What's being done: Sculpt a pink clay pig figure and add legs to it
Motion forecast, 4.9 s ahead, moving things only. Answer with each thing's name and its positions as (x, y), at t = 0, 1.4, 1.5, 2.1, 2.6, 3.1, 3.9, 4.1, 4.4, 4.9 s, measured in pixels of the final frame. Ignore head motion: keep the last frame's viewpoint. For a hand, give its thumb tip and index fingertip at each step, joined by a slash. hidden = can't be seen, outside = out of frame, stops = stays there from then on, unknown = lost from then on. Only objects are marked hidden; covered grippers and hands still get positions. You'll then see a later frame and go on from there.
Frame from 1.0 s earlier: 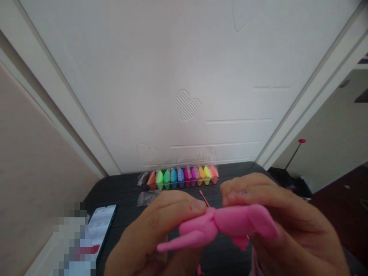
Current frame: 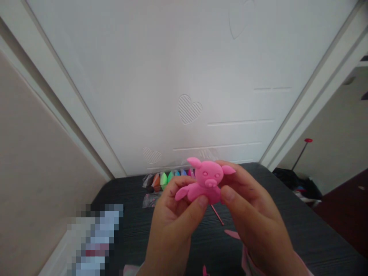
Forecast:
pink clay pig figure: (205, 184) (197, 177) (194, 175) (191, 179) (188, 180) (198, 205) (202, 240) stops
small pink clay piece: (205, 271) (205, 271) (205, 271) (205, 271) (205, 271) (205, 271) (198, 231) (197, 226) (196, 221) hidden
left hand: (207, 193)/(198, 183) (200, 185)/(194, 176) (198, 183)/(192, 174) (183, 180)/(183, 169) (181, 177)/(182, 170) (176, 202)/(174, 192) (194, 237)/(196, 233) (194, 210)/(196, 207) (196, 218)/(200, 217) (196, 216)/(198, 215)
right hand: (219, 189)/(211, 169) (215, 183)/(203, 165) (206, 184)/(197, 170) (197, 185)/(187, 176) (194, 188)/(186, 176) (203, 213)/(201, 207) (209, 228)/(207, 228) (201, 206)/(200, 208) (205, 203)/(202, 202) (201, 212)/(197, 206)

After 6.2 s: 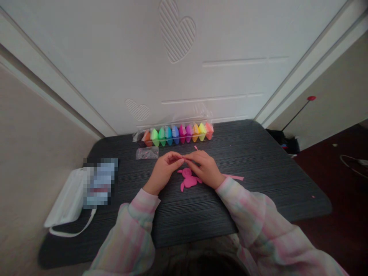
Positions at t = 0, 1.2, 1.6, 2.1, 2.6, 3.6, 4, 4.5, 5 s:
left hand: (184, 161)/(182, 159) (176, 161)/(179, 159) (173, 162)/(176, 161) (175, 161)/(176, 161) (178, 159)/(179, 156) (186, 162)/(186, 162) (177, 157)/(178, 160) (177, 163)/(178, 164) (177, 164)/(178, 163)
right hand: (186, 163)/(182, 159) (193, 151)/(196, 152) (197, 148)/(194, 150) (196, 149)/(193, 152) (193, 153)/(190, 157) (187, 164)/(184, 165) (206, 145)/(204, 144) (197, 150)/(196, 149) (194, 153)/(194, 153)

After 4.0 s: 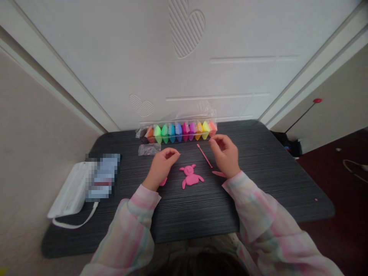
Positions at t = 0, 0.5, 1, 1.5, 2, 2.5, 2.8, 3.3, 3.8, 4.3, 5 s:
left hand: (180, 154)/(180, 157) (179, 161)/(180, 161) (179, 162)/(180, 161) (179, 158)/(179, 159) stops
right hand: (209, 143)/(208, 143) (200, 148)/(199, 147) (197, 151)/(197, 151) (205, 175)/(202, 173) (202, 204)/(199, 200) (204, 221)/(198, 202) (211, 223)/(207, 200) (209, 225)/(204, 202) (208, 222)/(205, 200) (207, 226)/(203, 202) (206, 228)/(202, 203)

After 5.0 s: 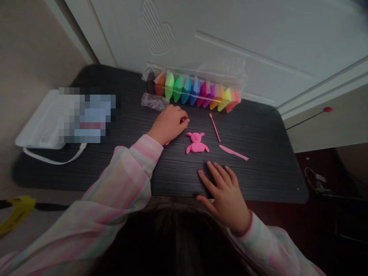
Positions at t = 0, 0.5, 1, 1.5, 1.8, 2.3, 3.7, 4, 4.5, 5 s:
lump of pink clay: (167, 143) (167, 143) (167, 143) (167, 143) (167, 143) (167, 143) (164, 134) (163, 135) (148, 120) (163, 101)
tiny pink clay bit: hidden hidden hidden (204, 166) (204, 165) (200, 172) hidden hidden hidden hidden
left hand: (189, 120)/(186, 121) (189, 121)/(186, 121) (189, 121)/(186, 121) (189, 121)/(186, 121) (188, 121)/(186, 121) (189, 121)/(186, 122) (171, 144)/(169, 126) (168, 141)/(169, 133) (155, 115)/(153, 132) (165, 104)/(166, 107)
right hand: (201, 191)/(201, 170) (201, 189)/(201, 169) (201, 188)/(200, 168) (206, 185)/(205, 165) (210, 182)/(206, 164) (203, 191)/(198, 174) (216, 154)/(212, 153) (217, 119)/(213, 120) (217, 121)/(213, 123) (217, 122)/(212, 124)

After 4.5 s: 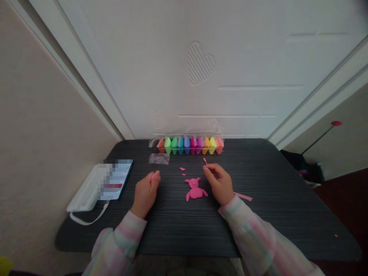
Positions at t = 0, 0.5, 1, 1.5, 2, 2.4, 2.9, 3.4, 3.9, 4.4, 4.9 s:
lump of pink clay: (153, 178) (160, 165) (177, 168) (172, 169) (165, 170) (162, 171) (165, 172) (160, 174) (144, 182) (143, 183) (162, 173)
left hand: (158, 173)/(158, 185) (162, 166)/(164, 166) (182, 175)/(178, 176) (177, 176)/(177, 174) (169, 174)/(168, 174) (166, 174)/(162, 180) (170, 176)/(163, 168) (164, 171)/(158, 175) (145, 170)/(144, 179) (142, 166)/(142, 182) (162, 170)/(163, 169)

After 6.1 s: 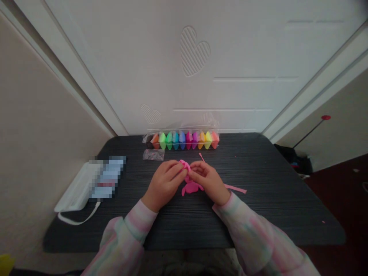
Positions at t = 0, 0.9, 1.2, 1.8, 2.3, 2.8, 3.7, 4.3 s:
lump of pink clay: (185, 167) (187, 177) (187, 178) (189, 174) (188, 165) stops
left hand: (182, 177)/(189, 174) (183, 183)/(183, 182) (185, 182)/(182, 183) (181, 185)/(183, 176) (185, 176)/(185, 171) (184, 176)/(185, 173) (187, 176)/(187, 173) (182, 173)/(184, 176)
right hand: (188, 172)/(187, 169) (190, 179)/(190, 176) (192, 179)/(190, 175) (192, 187)/(196, 173) (189, 176)/(195, 168) (188, 176)/(192, 168) (189, 172)/(194, 167) (189, 173)/(192, 168)

